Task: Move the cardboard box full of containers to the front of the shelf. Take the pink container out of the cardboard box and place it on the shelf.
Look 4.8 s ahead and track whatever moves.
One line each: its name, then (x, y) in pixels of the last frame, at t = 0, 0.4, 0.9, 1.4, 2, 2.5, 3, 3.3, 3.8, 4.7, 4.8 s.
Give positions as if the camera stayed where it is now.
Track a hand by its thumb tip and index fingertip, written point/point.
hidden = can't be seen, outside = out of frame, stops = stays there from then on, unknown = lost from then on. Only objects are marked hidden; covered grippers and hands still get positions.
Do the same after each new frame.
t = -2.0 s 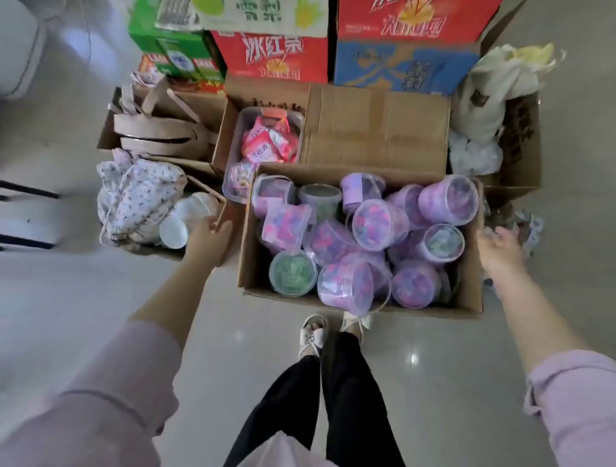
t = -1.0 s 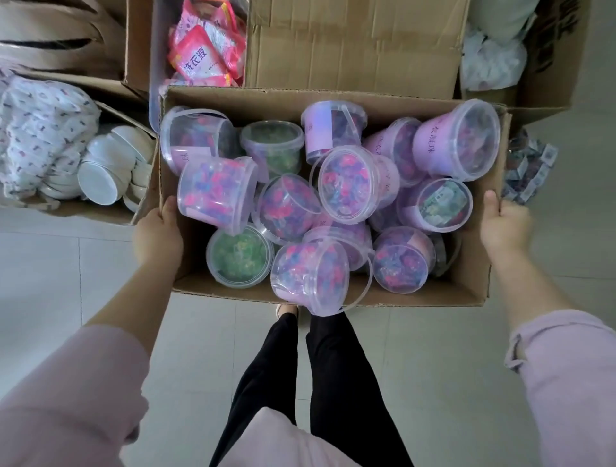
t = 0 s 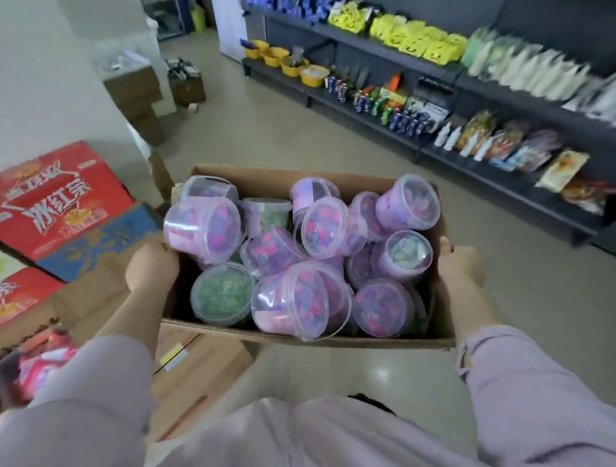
open cardboard box of tubs: (308, 258) (459, 261) (596, 304) outside outside outside outside outside outside stops
pink laundry pod tub: (203, 229) (382, 197) (581, 212) outside outside outside outside outside outside outside outside
pink laundry pod tub: (408, 204) (586, 240) outside outside outside outside outside outside outside outside outside
pink laundry pod tub: (209, 195) (395, 173) (613, 204) outside outside outside outside outside outside stops
pink laundry pod tub: (291, 302) (429, 287) (554, 292) outside outside outside outside stops
pink laundry pod tub: (273, 253) (423, 240) (585, 268) outside outside outside outside stops
pink laundry pod tub: (333, 228) (490, 238) outside outside outside outside outside outside outside stops
pink laundry pod tub: (314, 195) (482, 204) outside outside outside outside outside outside outside stops
pink laundry pod tub: (329, 284) (463, 289) (586, 322) outside outside outside outside outside outside stops
left hand: (164, 252)/(162, 259) (343, 203)/(335, 209) (547, 194)/(530, 199) outside outside outside outside outside outside outside outside
right hand: (448, 238)/(449, 259) (610, 293)/(600, 316) outside outside outside outside outside outside outside outside outside

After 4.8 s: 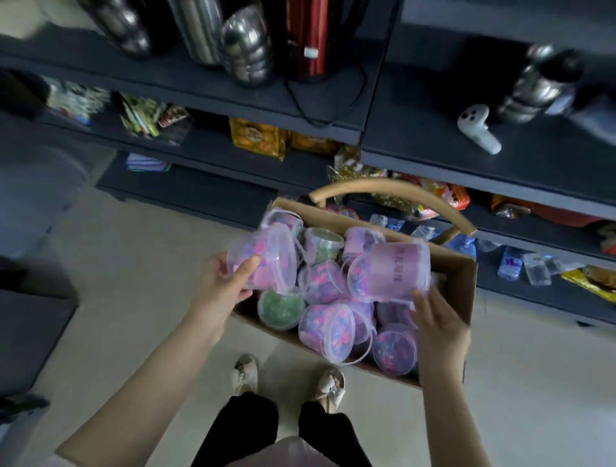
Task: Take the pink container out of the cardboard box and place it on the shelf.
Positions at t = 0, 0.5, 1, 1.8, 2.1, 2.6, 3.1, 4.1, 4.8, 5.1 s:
pink laundry pod tub: (263, 259) outside outside outside outside outside outside outside outside hidden
pink laundry pod tub: (398, 271) (8, 22) outside outside outside outside outside outside outside hidden
left hand: (258, 256)/(245, 260) outside unknown
right hand: (414, 290)/(417, 281) (67, 56)/(74, 11) outside outside outside outside outside outside outside outside

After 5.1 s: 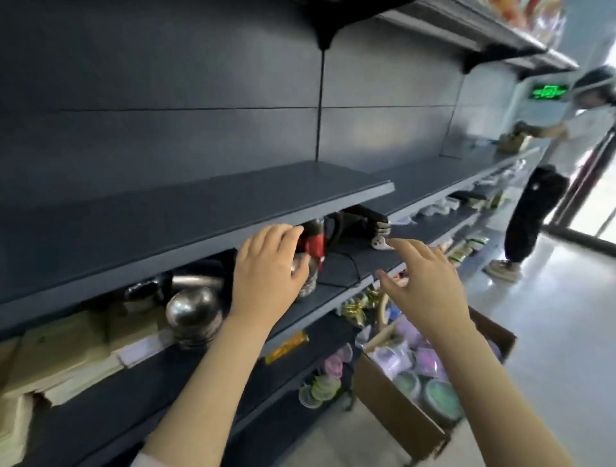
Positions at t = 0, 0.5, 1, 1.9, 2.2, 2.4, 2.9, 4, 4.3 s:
pink laundry pod tub: (390, 360) (390, 360) (390, 360) (391, 361) (396, 359) (402, 350) (398, 284) (241, 216) (115, 220)
pink laundry pod tub: hidden (475, 367) (475, 367) (476, 366) (477, 364) (471, 350) (443, 269) (322, 158) (220, 179)
left hand: (304, 256)/(297, 230) (390, 336)/(384, 317) (394, 340)/(385, 331) (399, 373)/(375, 350) (401, 366)/(383, 349) (407, 354)/(385, 339) (398, 291)/(386, 270) (235, 227)/(217, 177) (109, 238)/(96, 174)
right hand: (379, 271)/(389, 241) (473, 355)/(480, 337) (479, 366)/(485, 359) (486, 375)/(482, 366) (485, 367)/(482, 360) (478, 353)/(475, 347) (451, 269)/(450, 271) (315, 145)/(304, 138) (209, 170)/(209, 166)

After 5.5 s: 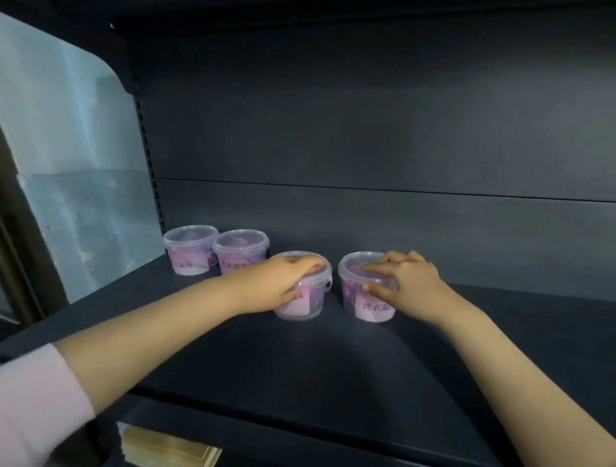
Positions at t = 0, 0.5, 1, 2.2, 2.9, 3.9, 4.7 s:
pink laundry pod tub: (300, 285) (297, 263) (294, 261) stops
pink laundry pod tub: (369, 286) (353, 272) (345, 267) stops
left hand: (299, 290)/(326, 261) (288, 260)/(297, 247) (280, 262)/(287, 253) (388, 276)/(394, 246) unknown
right hand: (362, 282)/(355, 261) (351, 273)/(349, 254) (349, 273)/(353, 256) (563, 332)/(582, 279) unknown

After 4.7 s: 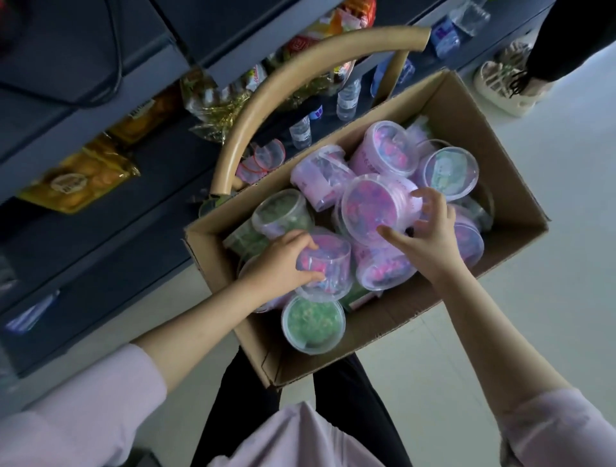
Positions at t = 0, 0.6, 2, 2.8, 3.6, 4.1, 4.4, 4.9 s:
pink laundry pod tub: (324, 264) (127, 382) hidden hidden hidden hidden hidden hidden
pink laundry pod tub: (378, 209) (248, 327) hidden hidden hidden hidden hidden hidden
left hand: (322, 274)/(312, 249) (125, 408)/(102, 366) unknown
right hand: (379, 230)/(410, 195) (268, 334)/(308, 316) unknown

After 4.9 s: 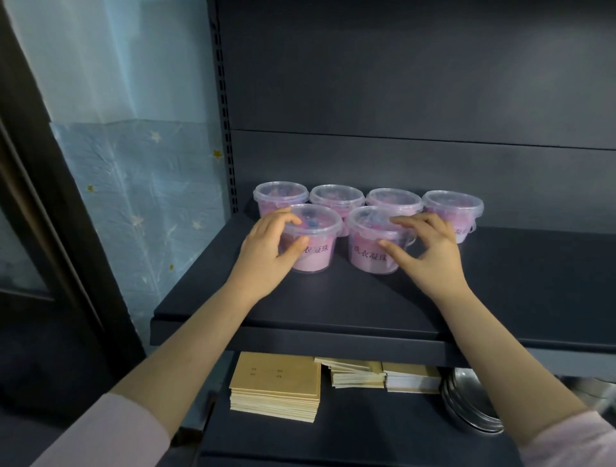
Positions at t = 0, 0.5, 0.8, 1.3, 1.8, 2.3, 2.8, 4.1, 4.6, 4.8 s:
left hand: (304, 237)/(300, 221) (302, 231)/(297, 217) (308, 232)/(299, 215) (307, 233)/(299, 212) (502, 261)/(496, 239) outside outside outside outside outside
right hand: (381, 243)/(390, 223) (397, 238)/(391, 220) (397, 237)/(393, 215) (388, 241)/(390, 218) outside unknown

